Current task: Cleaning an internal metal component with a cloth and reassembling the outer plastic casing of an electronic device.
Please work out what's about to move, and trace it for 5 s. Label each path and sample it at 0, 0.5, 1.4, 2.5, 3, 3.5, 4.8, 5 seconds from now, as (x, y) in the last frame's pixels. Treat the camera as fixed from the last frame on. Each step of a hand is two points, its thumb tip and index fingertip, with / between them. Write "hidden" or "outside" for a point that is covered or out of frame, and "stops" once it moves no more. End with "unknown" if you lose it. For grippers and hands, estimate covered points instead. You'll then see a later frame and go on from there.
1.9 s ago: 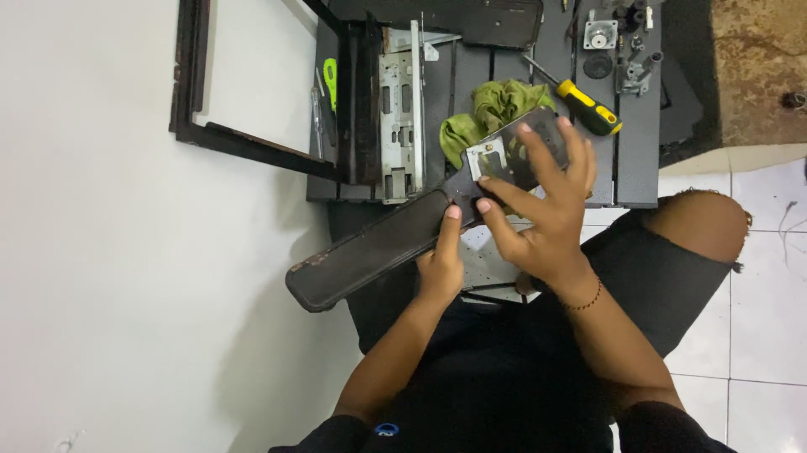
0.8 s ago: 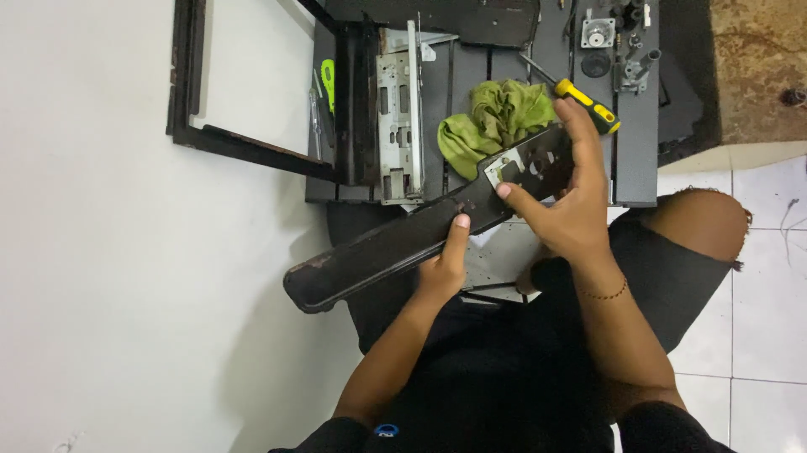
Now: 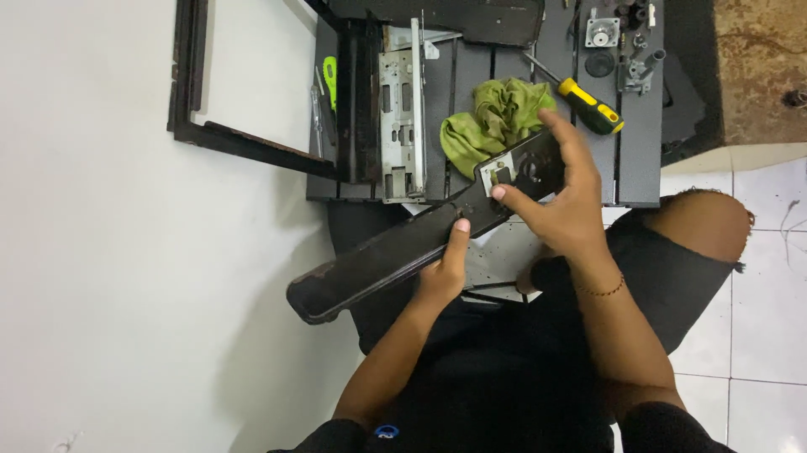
long black metal panel: (427, 234) (427, 234) (427, 233) (426, 232) (430, 232) (429, 233) (373, 224) (425, 225)
green cloth: (494, 121) (494, 121) (494, 121) (494, 121) (494, 121) (494, 121) (494, 121) (506, 132)
left hand: (470, 227)/(470, 221) (475, 228)/(469, 217) (473, 227)/(469, 212) (473, 227)/(468, 214) (476, 227)/(472, 214) (474, 228)/(468, 213) (417, 232)/(437, 201) (414, 227)/(471, 224)
right hand: (490, 190)/(539, 111) (492, 189)/(539, 113) (491, 188)/(543, 112) (493, 189)/(544, 114) (493, 191)/(545, 114) (487, 193)/(546, 112) (499, 169)/(516, 129) (484, 180)/(490, 145)

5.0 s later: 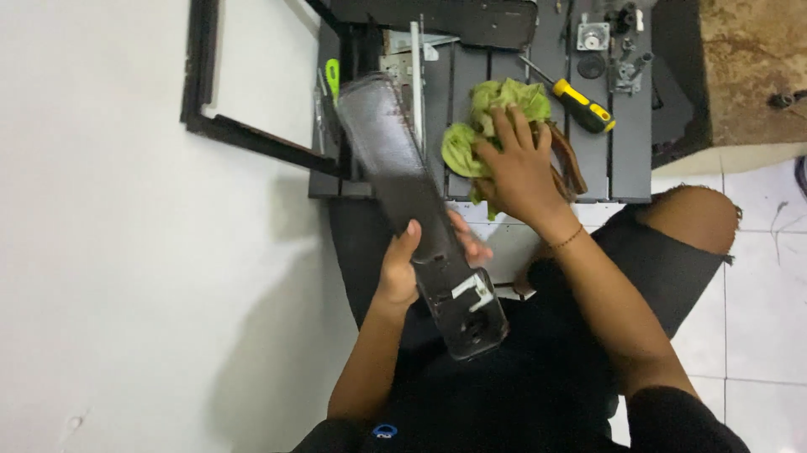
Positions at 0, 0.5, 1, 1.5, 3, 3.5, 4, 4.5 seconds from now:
long black metal panel: (419, 220) (444, 224) (475, 230) (474, 232) (480, 200) (468, 187) (474, 195) (465, 179)
green cloth: (494, 126) (542, 126) (491, 139) (491, 176) (529, 132) (495, 155) (484, 154) (488, 137)
left hand: (408, 222)/(464, 220) (400, 211)/(459, 205) (452, 219)/(479, 219) (448, 199)/(482, 213) (453, 176)/(456, 200) (458, 183)/(467, 162) (474, 233)/(478, 186) (474, 228)/(484, 187)
right hand: (476, 180)/(482, 146) (571, 124)/(581, 88) (500, 166)/(499, 142) (489, 201)/(497, 177) (522, 126)/(535, 111) (478, 182)/(488, 159) (484, 172)/(496, 153) (478, 156)/(480, 125)

